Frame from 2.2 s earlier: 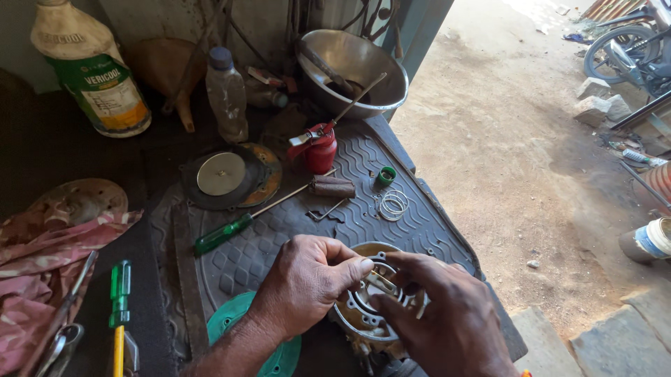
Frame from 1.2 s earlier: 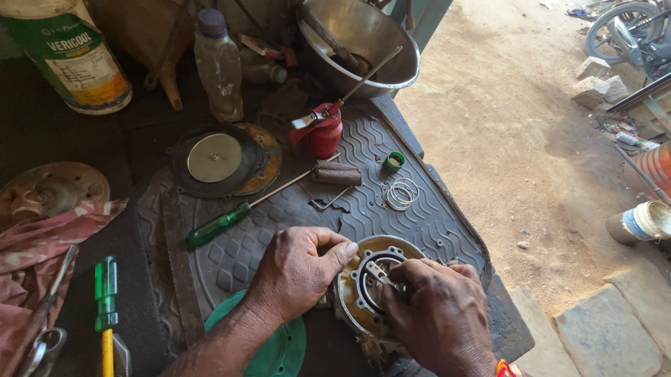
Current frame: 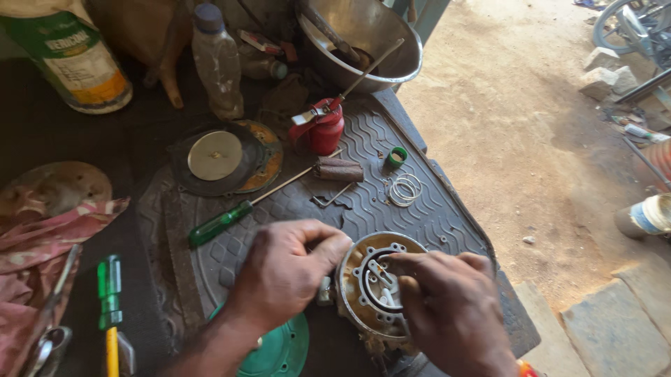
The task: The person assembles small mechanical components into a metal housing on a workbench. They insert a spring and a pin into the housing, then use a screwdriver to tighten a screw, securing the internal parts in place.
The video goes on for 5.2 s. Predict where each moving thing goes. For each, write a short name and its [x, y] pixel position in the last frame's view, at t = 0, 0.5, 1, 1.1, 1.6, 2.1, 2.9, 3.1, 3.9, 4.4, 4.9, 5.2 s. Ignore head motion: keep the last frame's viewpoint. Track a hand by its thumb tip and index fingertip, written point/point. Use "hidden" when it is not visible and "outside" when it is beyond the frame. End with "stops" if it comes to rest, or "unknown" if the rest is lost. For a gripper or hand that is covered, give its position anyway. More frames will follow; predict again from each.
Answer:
pink floral rag: [40, 267] [40, 267] outside outside [222, 322] [245, 245] [230, 308] [226, 303] [202, 300] [197, 305] stops
small metal screw: hidden hidden hidden hidden hidden hidden hidden hidden [443, 201] [407, 152] [386, 156] [392, 158]
left hand: [343, 241]/[344, 245] [133, 277]/[108, 258] unknown
right hand: [402, 285]/[392, 264] [391, 305]/[390, 261] [428, 300]/[423, 255] [464, 255]/[433, 228] [223, 325]/[180, 308] [499, 273]/[481, 258] [468, 269]/[459, 262] [439, 263]/[433, 256] [443, 203]/[434, 195] [416, 157]/[407, 153] [395, 151]/[389, 152] [395, 154]/[385, 154]

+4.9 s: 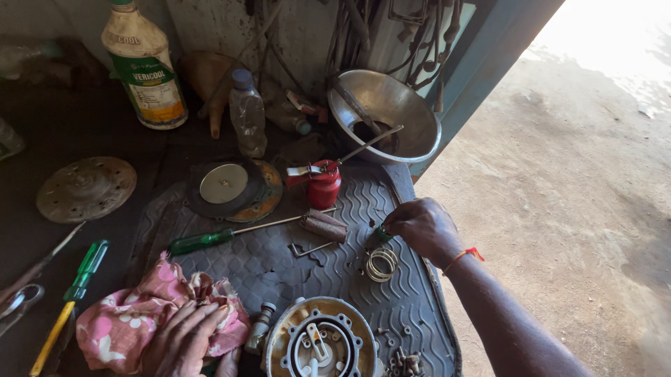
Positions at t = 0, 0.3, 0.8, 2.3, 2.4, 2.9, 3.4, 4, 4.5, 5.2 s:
small metal screw: [382, 228] [383, 232] [386, 240] [315, 334] [316, 338] hidden hidden hidden hidden hidden
left hand: [230, 349]/[220, 311] [230, 349]/[219, 313] [226, 349]/[217, 312] [228, 358]/[215, 320] [228, 358]/[215, 320] [191, 340]/[200, 285] [259, 359]/[271, 327] [324, 354]/[312, 348] [333, 349]/[319, 347] [332, 348]/[325, 341]
right hand: [391, 226]/[387, 225] [392, 228]/[384, 226] [388, 246]/[384, 243] [318, 341]/[321, 332] [317, 342]/[319, 332] [317, 354]/[324, 345] [311, 356]/[317, 342] [460, 349]/[459, 334] [461, 372]/[461, 360] outside

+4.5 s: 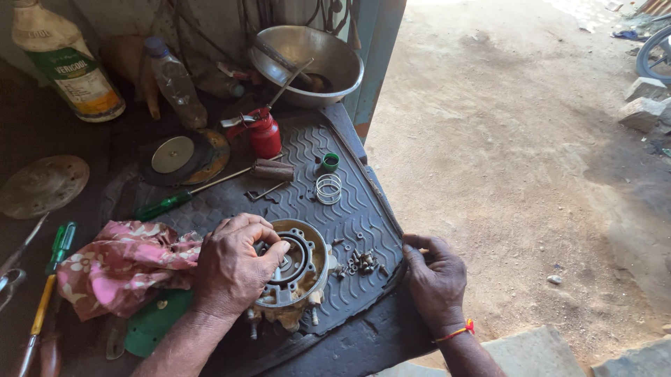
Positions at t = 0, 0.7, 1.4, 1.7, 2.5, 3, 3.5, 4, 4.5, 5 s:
small metal screw: hidden hidden [377, 250] [367, 240] [341, 233] [363, 237] [389, 238] [353, 230] [340, 162] [324, 154]
left hand: [284, 244]/[272, 245] [284, 245]/[278, 242] [277, 247]/[273, 241] [278, 246]/[271, 242] [329, 246]/[330, 226] [347, 234]/[343, 236] [335, 229]/[347, 237] [342, 229]/[342, 231] [277, 185]/[283, 184] [231, 208]/[233, 207]
right hand: [405, 247]/[404, 238] [364, 271]/[368, 265] [393, 253]/[388, 250] [382, 242]/[375, 240] [357, 233]/[347, 231] [380, 239]/[371, 238] [402, 238]/[397, 241] [365, 235]/[361, 229] [342, 161]/[342, 162] [327, 155]/[328, 152]

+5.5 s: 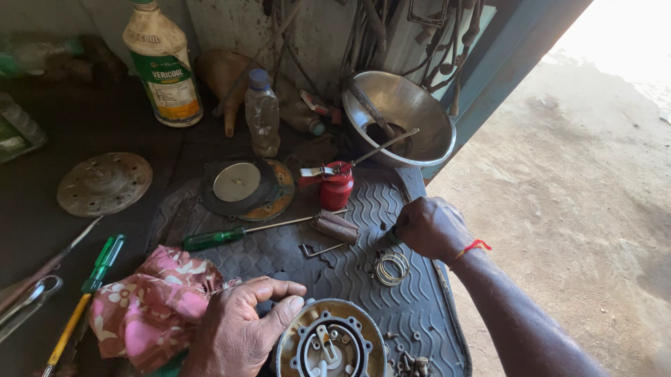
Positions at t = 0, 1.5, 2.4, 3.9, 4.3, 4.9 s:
green-handled screwdriver with steel shaft: [247, 230] [247, 230] [247, 230] [378, 271] [373, 265] [367, 265]
left hand: [303, 297]/[299, 289] outside/[263, 356] [227, 278]/[224, 264] [334, 374]/[351, 344] [330, 357]/[346, 338] [329, 352]/[342, 334]
right hand: [402, 229]/[400, 228] [320, 353]/[321, 343] [321, 337]/[317, 327] outside/[415, 252] [460, 318]/[382, 239] [440, 300]/[367, 230]

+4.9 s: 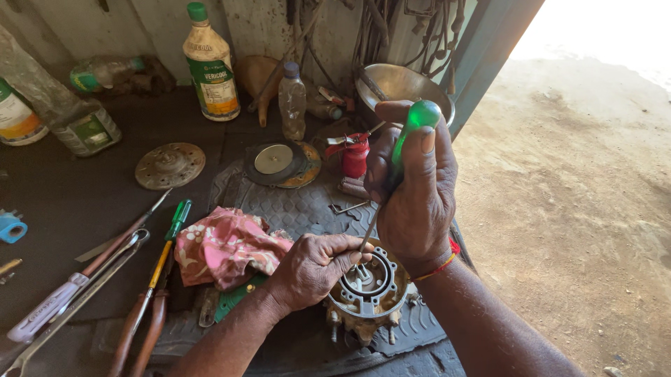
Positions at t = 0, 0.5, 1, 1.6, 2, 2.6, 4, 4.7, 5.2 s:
green-handled screwdriver with steel shaft: [386, 195] [385, 197] [380, 193] [374, 192] [370, 185] [370, 182] [362, 180] [358, 180] [363, 182]
right hand: [427, 125]/[384, 110] [435, 128]/[385, 114] [372, 156]/[399, 91] [364, 138]/[388, 86] [364, 128]/[388, 83] [348, 139]/[364, 59] [339, 146]/[347, 68] [347, 141]/[347, 71] [351, 141]/[350, 68]

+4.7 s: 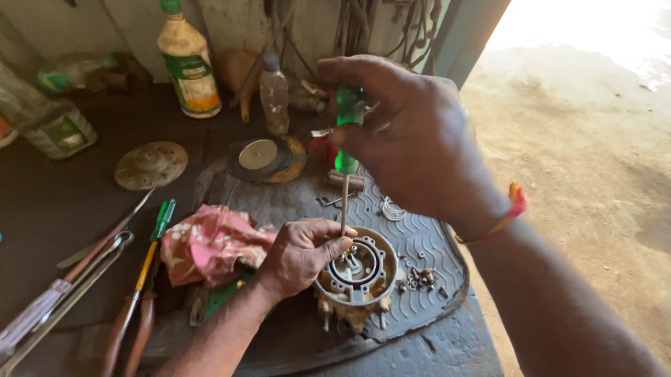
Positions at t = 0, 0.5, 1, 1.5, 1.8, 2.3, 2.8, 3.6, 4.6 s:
green-handled screwdriver with steel shaft: [346, 175] [351, 177] [355, 178] [352, 180] [350, 177] [354, 182] [357, 179] [367, 171] [364, 176]
left hand: [348, 246]/[353, 239] [347, 244]/[352, 237] [348, 247]/[354, 239] [351, 247]/[356, 238] [348, 248]/[354, 239] [348, 249]/[354, 240] [357, 247]/[363, 238] [362, 236]/[368, 227] [365, 239]/[366, 232]
right hand: [334, 136]/[331, 68] [338, 136]/[334, 65] [333, 133]/[339, 67] [341, 141]/[344, 76] [341, 143]/[342, 68] [334, 142]/[346, 79] [339, 144]/[346, 67] [360, 132]/[368, 62] [363, 131]/[354, 73]

